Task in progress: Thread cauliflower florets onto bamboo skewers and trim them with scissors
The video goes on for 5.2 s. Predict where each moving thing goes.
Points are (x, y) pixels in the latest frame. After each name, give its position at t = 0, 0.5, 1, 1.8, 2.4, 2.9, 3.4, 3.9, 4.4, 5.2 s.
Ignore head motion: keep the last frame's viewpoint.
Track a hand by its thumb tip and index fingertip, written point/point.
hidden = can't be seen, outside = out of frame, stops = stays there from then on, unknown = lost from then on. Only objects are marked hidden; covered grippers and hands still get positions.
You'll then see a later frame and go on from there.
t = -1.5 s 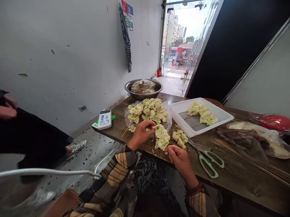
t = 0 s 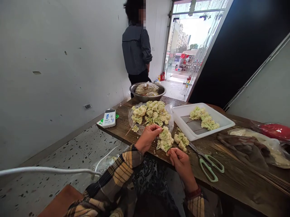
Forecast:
bamboo skewer of cauliflower: (165, 140) (165, 140) (165, 133) (163, 131) (167, 132) (168, 131) (167, 133) stops
left hand: (164, 129)/(162, 132) (165, 130)/(162, 133) (163, 130)/(165, 131) (167, 134)/(165, 129) (171, 134)/(168, 132) (172, 136)/(170, 132) (169, 129)/(168, 127) (171, 132)/(170, 129) (166, 125)/(164, 126) (168, 124)/(166, 124)
right hand: (170, 151)/(169, 157) (170, 150)/(168, 155) (170, 143)/(167, 149) (168, 145)/(164, 149) (170, 144)/(165, 146) (171, 144)/(168, 149) (171, 144)/(169, 151) stops

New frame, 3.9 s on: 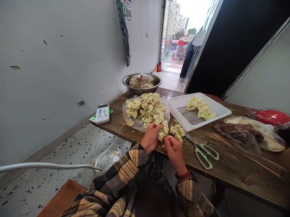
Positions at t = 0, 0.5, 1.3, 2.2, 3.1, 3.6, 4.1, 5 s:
bamboo skewer of cauliflower: (162, 127) (161, 128) (161, 128) (161, 129) (162, 128) (154, 127) (183, 114) (215, 92)
left hand: (165, 125)/(164, 122) (160, 118)/(159, 119) (162, 117)/(160, 117) (160, 116)/(158, 119) (158, 118)/(157, 122) (151, 119)/(150, 120) (148, 119)/(150, 118) (146, 124)/(147, 124)
right hand: (165, 138)/(165, 146) (164, 138)/(162, 144) (165, 138)/(163, 145) (165, 138)/(164, 146) (166, 136)/(165, 144) (159, 141)/(156, 141) (191, 130)/(186, 131) (221, 107)/(218, 108)

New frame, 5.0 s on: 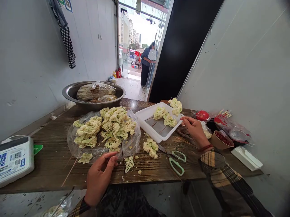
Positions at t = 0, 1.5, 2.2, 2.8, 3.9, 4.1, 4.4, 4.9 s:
bamboo skewer of cauliflower: (175, 106) (174, 120) (173, 123) stops
bamboo skewer of cauliflower: hidden hidden hidden hidden (124, 115) (139, 124) (153, 139) (160, 147)
left hand: (115, 156)/(116, 154) (115, 157)/(118, 155) (109, 157)/(111, 150) (109, 164)/(113, 157) (119, 144)/(121, 143) (130, 159)/(133, 158) (144, 180)/(146, 177) (140, 184)/(141, 179)
right hand: (183, 119)/(180, 120) (163, 125)/(165, 127) (153, 164)/(148, 163) (143, 168)/(138, 165) (147, 165)/(142, 162) (147, 158)/(142, 154) (148, 159)/(144, 157) (155, 169)/(149, 169)

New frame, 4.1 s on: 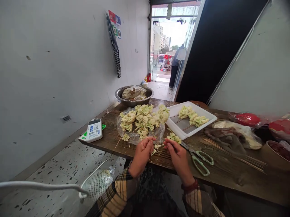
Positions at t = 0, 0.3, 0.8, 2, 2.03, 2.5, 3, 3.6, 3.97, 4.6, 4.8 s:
bamboo skewer of cauliflower: (162, 115) (174, 128) (180, 135) (170, 139) (170, 139) (169, 140) (169, 141) (167, 141) (161, 143) (160, 147) (162, 147)
left hand: (154, 140)/(156, 141) (164, 158)/(166, 159) (160, 159)/(162, 158) (157, 150)/(159, 147) (157, 150)/(159, 147) (156, 148)/(158, 147) (157, 148)/(159, 147) (162, 151)/(162, 145) (157, 148)/(157, 141) (151, 136)/(153, 136) (156, 140)/(156, 138)
right hand: (168, 144)/(164, 140) (168, 143)/(165, 142) (173, 151)/(169, 151) (167, 158)/(162, 160) (167, 159)/(162, 160) (166, 161)/(161, 162) (166, 161)/(162, 163) (163, 162)/(160, 166) (161, 163)/(157, 164) (165, 165)/(160, 164) (169, 164)/(164, 165)

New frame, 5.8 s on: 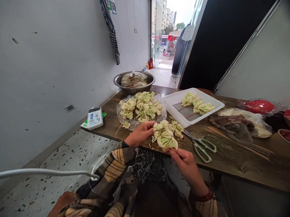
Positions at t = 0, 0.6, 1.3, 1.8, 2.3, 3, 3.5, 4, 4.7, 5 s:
bamboo skewer of cauliflower: (165, 136) (163, 143) (175, 136) (175, 135) (170, 139) (168, 141) (169, 153) (173, 149) (173, 137) (172, 137)
cauliflower floret with green stem: hidden hidden hidden hidden (157, 129) (155, 128) (155, 141) (144, 123) (159, 127) (159, 131)
left hand: (160, 130)/(161, 131) (152, 116)/(151, 121) (153, 116)/(157, 122) (157, 119)/(157, 117) (167, 132)/(166, 129) (166, 131)/(162, 126) (164, 145)/(162, 134) (153, 125)/(150, 117) (164, 128)/(164, 120) (168, 133)/(168, 131)
right hand: (170, 151)/(166, 157) (170, 153)/(165, 157) (178, 149)/(174, 148) (178, 149)/(173, 150) (174, 152)/(176, 163) (172, 152)/(173, 163) (175, 165)/(176, 175) (177, 158)/(174, 165) (175, 147)/(171, 149) (173, 146)/(170, 153)

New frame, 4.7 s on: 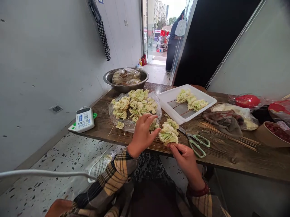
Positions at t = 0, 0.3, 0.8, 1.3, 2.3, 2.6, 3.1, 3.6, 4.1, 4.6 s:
bamboo skewer of cauliflower: (168, 135) (167, 135) (166, 137) (171, 132) (163, 141) (174, 150) (171, 132) (168, 129) (166, 133) (172, 137)
cauliflower floret with green stem: (154, 126) (154, 130) (154, 138) (154, 138) (154, 138) (154, 138) (154, 138) hidden hidden hidden
pale cauliflower floret: hidden hidden (156, 118) (154, 118) (158, 129) (138, 116) hidden hidden hidden hidden
left hand: (159, 127)/(158, 119) (163, 132)/(163, 130) (153, 120)/(155, 122) (154, 121)/(156, 116) (165, 137)/(163, 129) (150, 122)/(148, 117) (154, 118)/(154, 109) (166, 132)/(166, 124) (166, 132)/(164, 131) (172, 136)/(169, 134)
right hand: (171, 145)/(166, 147) (169, 145)/(166, 151) (170, 146)/(167, 152) (173, 142)/(168, 143) (167, 150)/(161, 153) (178, 155)/(173, 159) (175, 143)/(170, 142) (169, 139)/(163, 139) (168, 142)/(163, 145) (173, 146)/(168, 150)

